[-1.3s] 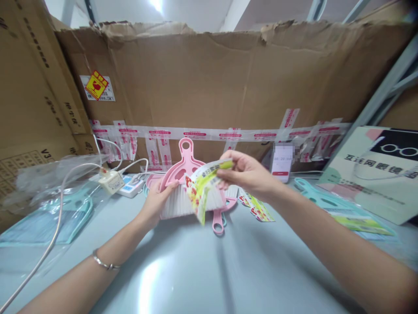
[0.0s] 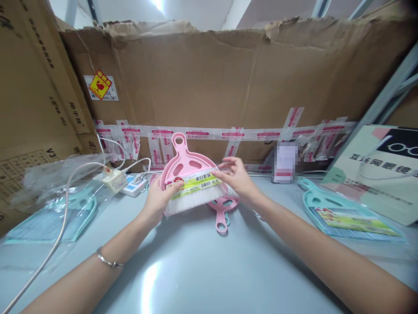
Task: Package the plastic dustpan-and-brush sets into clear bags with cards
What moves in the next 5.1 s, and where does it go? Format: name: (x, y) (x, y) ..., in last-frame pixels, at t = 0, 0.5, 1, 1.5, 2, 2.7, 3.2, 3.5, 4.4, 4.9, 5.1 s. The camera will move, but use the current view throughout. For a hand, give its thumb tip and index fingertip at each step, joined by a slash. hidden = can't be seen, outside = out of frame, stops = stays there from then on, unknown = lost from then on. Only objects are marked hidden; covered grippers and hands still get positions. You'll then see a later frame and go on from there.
pink dustpan-and-brush set: (189, 177) (191, 178) (211, 181) (207, 185) (238, 177) (239, 189) (239, 197) (227, 204) (224, 213) (219, 213) (224, 205)
green-yellow label card: (193, 183) (196, 181) (217, 182) (213, 183) (246, 177) (247, 187) (251, 198) (237, 197) (229, 210) (236, 202) (233, 206)
clear plastic bag: hidden hidden hidden (50, 174) (167, 183) (170, 212) (204, 149) (197, 157) (207, 185) (211, 189) (216, 184)
left hand: (185, 183)/(179, 174) (185, 182)/(178, 174) (146, 159)/(144, 153) (61, 159)/(55, 160) (129, 178)/(134, 185) (145, 208)/(149, 196) (168, 151)/(170, 156) (182, 166)/(183, 168) (210, 198)/(215, 204) (226, 209)/(226, 216) (218, 213)/(218, 218)
right hand: (212, 175)/(222, 162) (208, 181)/(208, 172) (212, 180)/(217, 171) (211, 182)/(214, 174) (242, 178)/(244, 170) (243, 187)/(243, 180) (247, 189)/(241, 179) (235, 194)/(231, 187) (226, 207)/(223, 199) (227, 210)/(225, 201) (229, 205)/(228, 195)

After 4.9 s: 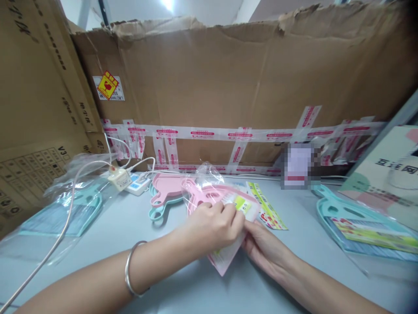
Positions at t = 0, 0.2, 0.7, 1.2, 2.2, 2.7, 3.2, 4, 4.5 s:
pink dustpan-and-brush set: (222, 218) (228, 209) (217, 192) (216, 195) (211, 196) (211, 193) (208, 192) (210, 182) (209, 181)
green-yellow label card: (240, 208) (237, 212) (222, 194) (220, 200) (218, 198) (214, 196) (211, 195) (210, 190) (205, 189)
clear plastic bag: (214, 192) (220, 188) (210, 175) (213, 183) (211, 187) (211, 190) (209, 195) stops
left hand: (229, 214)/(229, 222) (220, 218)/(220, 223) (184, 183)/(190, 187) (204, 210)/(204, 201) (203, 209)/(197, 195) (191, 198)/(192, 195) (199, 223)/(200, 194) (193, 200)/(189, 203) (181, 192)/(179, 204)
right hand: (230, 216)/(229, 205) (233, 211)/(233, 199) (221, 193)/(225, 181) (221, 198)/(226, 188) (218, 196)/(222, 188) (251, 206)/(232, 185) (238, 198)/(238, 199) (238, 200)/(237, 204) (255, 200)/(251, 182)

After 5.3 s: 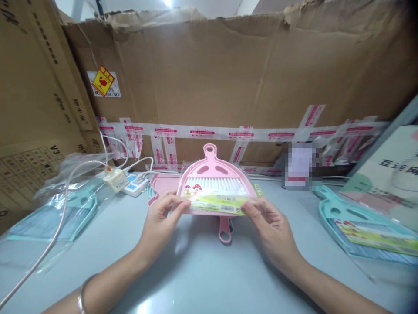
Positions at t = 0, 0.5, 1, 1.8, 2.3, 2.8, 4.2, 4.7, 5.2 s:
pink dustpan-and-brush set: (214, 187) (209, 188) (208, 189) (386, 212) (388, 219) (393, 234) stops
green-yellow label card: (214, 201) (211, 210) (209, 211) (409, 241) (414, 247) outside stops
clear plastic bag: (214, 189) (210, 193) (208, 193) (385, 216) (389, 223) (395, 237) stops
pink dustpan: (165, 186) (165, 186) (165, 186) (165, 186) (165, 186) (174, 187) (209, 177) (197, 183) (190, 178)
pink brush with white bristles: (224, 221) (224, 221) (224, 221) (224, 221) (224, 221) (224, 221) (224, 221) (224, 221) (242, 192)
left hand: (189, 203)/(189, 209) (191, 204)/(189, 196) (190, 206)/(187, 196) (193, 203)/(194, 200) (193, 206)/(195, 204) (174, 197)/(172, 197) (190, 134)/(200, 136) (185, 171)/(185, 167) (178, 169)/(177, 166)
right hand: (245, 203)/(243, 204) (238, 205)/(235, 190) (237, 207)/(236, 192) (413, 206)/(412, 213) unknown

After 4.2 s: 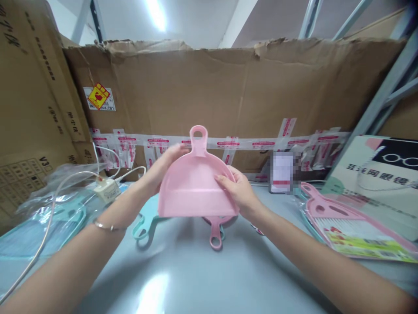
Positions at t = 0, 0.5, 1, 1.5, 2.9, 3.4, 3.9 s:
pink dustpan: (197, 183) (187, 189) (181, 185) (182, 207) (197, 214) (197, 212) (195, 210)
pink brush with white bristles: (216, 222) (216, 222) (226, 196) (199, 197) (199, 205) (197, 204) (195, 202)
green-yellow label card: (250, 209) (250, 209) (250, 209) (250, 209) (250, 209) (250, 209) (266, 218)
left hand: (179, 144)/(189, 146) (175, 179)/(176, 176) (170, 177)/(169, 174) (183, 186)/(189, 180) (193, 193)/(197, 193) (192, 190)/(195, 193) (190, 189)/(192, 191)
right hand: (211, 176)/(213, 175) (232, 211)/(225, 209) (247, 189)/(242, 188) (215, 180)/(213, 184) (202, 182)/(206, 185) (223, 173)/(223, 174) (251, 204)/(255, 200)

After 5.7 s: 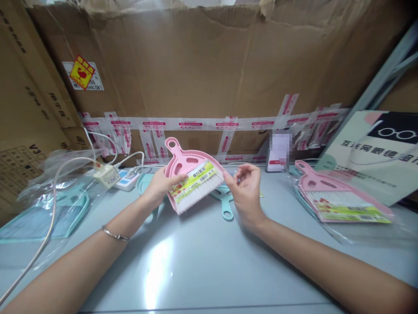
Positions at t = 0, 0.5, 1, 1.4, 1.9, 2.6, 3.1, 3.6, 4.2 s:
pink dustpan: (192, 177) (204, 178) (208, 177) (219, 173) (233, 176) (234, 179) (217, 210) (213, 205) (212, 203)
pink brush with white bristles: (189, 172) (199, 173) (204, 172) (213, 167) (227, 170) (229, 174) (213, 204) (210, 199) (208, 195)
green-yellow label card: (193, 181) (205, 183) (207, 181) (218, 177) (234, 178) (237, 182) (220, 208) (217, 202) (215, 204)
clear plastic bag: hidden hidden hidden (121, 143) (176, 194) (184, 183) (168, 179) (183, 175) (195, 178)
left hand: (189, 175)/(184, 170) (198, 179)/(193, 169) (86, 145)/(66, 136) (114, 164)/(119, 166) (163, 201)/(164, 201) (187, 179)/(178, 184) (161, 187)/(172, 186) (180, 190)/(191, 183) (198, 196)/(198, 200)
right hand: (224, 172)/(238, 167) (209, 180)/(212, 172) (213, 178)/(216, 169) (224, 174)/(226, 163) (238, 176)/(239, 165) (241, 177)/(240, 168) (225, 196)/(220, 188) (222, 196)/(217, 189) (218, 199)/(215, 192)

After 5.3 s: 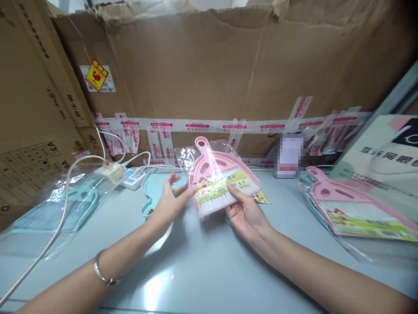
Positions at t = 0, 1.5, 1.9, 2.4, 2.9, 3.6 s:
pink dustpan: (219, 179) (199, 182) (199, 179) (199, 180) (205, 175) (204, 175)
pink brush with white bristles: (216, 174) (197, 177) (198, 175) (198, 175) (203, 170) (204, 171)
green-yellow label card: (222, 186) (200, 180) (200, 178) (202, 183) (207, 178) (205, 184)
clear plastic bag: (210, 167) (199, 188) (203, 193) (200, 185) (207, 181) (203, 179)
left hand: (194, 187)/(178, 173) (191, 192)/(195, 188) (184, 187)/(191, 183) (181, 173)/(179, 168) (192, 187)/(189, 189) (189, 187)/(187, 177)
right hand: (227, 185)/(230, 175) (222, 189)/(220, 193) (235, 196)/(230, 164) (228, 186)/(229, 192) (231, 182)/(238, 173) (219, 185)/(219, 180)

